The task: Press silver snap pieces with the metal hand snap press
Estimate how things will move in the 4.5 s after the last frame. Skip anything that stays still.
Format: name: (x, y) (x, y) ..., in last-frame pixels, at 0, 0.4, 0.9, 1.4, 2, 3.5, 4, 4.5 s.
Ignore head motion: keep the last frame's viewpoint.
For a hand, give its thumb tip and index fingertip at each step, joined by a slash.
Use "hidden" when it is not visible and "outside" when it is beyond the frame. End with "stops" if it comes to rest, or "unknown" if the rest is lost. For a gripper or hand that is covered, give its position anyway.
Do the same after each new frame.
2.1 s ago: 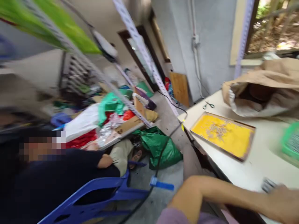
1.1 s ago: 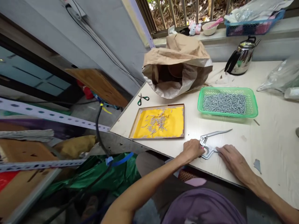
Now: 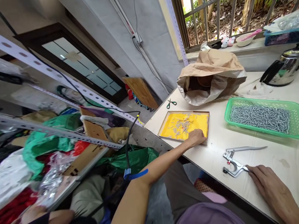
small silver snap piece: hidden hidden (210, 140) (228, 164) (227, 165) (225, 166) (226, 167) (226, 168)
left hand: (203, 139)/(203, 138) (202, 136)/(203, 137) (207, 141)/(209, 141) (228, 165)/(226, 164) (227, 167)/(225, 167) (227, 169)/(226, 170) (229, 170)/(225, 170) (231, 171)/(225, 171)
right hand: (250, 174)/(244, 167) (250, 173)/(245, 167) (253, 172)/(246, 171) (258, 173)/(247, 171) (258, 173)/(248, 173) (243, 174)/(225, 164) (250, 174)/(241, 167) (246, 174)/(247, 149)

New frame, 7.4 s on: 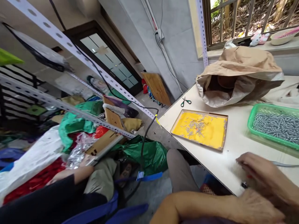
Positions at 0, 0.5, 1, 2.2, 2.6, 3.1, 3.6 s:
metal hand snap press: (262, 175) (258, 176) (255, 176) (255, 176) (252, 175) (254, 176) (267, 181)
small silver snap piece: hidden hidden (227, 157) (246, 179) (246, 178) (245, 179) hidden
left hand: (275, 198)/(265, 181) (203, 136)/(201, 138) (226, 155)/(225, 156) (248, 180)/(243, 181) (247, 180)/(243, 182) (247, 180)/(243, 182) (265, 191)/(268, 175)

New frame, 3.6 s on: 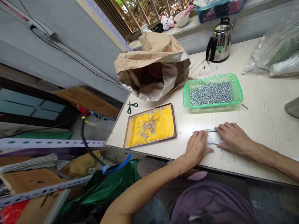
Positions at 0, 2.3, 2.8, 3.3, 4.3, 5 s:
metal hand snap press: (210, 138) (203, 140) (201, 139) (199, 140) (200, 140) (200, 143)
small silver snap piece: hidden hidden (159, 121) (192, 145) (194, 148) (194, 151)
left hand: (210, 147)/(208, 134) (155, 123)/(156, 123) (158, 123)/(160, 124) (194, 144)/(191, 145) (197, 147)/(193, 151) (197, 151)/(194, 155)

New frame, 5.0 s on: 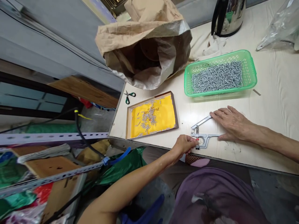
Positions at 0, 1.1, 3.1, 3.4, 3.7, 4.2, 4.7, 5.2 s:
metal hand snap press: (203, 133) (215, 130) hidden hidden (205, 134) stops
small silver snap piece: hidden hidden hidden (164, 103) (194, 137) (198, 140) stops
left hand: (201, 142)/(197, 146) (215, 134)/(213, 129) (159, 101)/(162, 103) (161, 105)/(165, 105) (192, 135)/(192, 136) (197, 140)/(197, 142) stops
right hand: (215, 135)/(209, 115) (218, 132)/(218, 129) unknown

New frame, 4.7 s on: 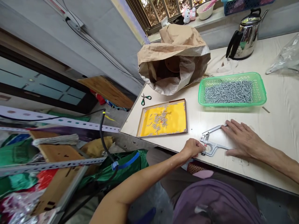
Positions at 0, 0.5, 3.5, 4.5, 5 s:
left hand: (205, 149)/(204, 151) (205, 148)/(203, 151) (164, 127)/(168, 129) (203, 151)/(203, 153) (206, 152)/(203, 153)
right hand: (224, 148)/(221, 127) (224, 147)/(225, 134) (228, 149)/(227, 153) (232, 149)/(227, 154) (223, 148)/(219, 127)

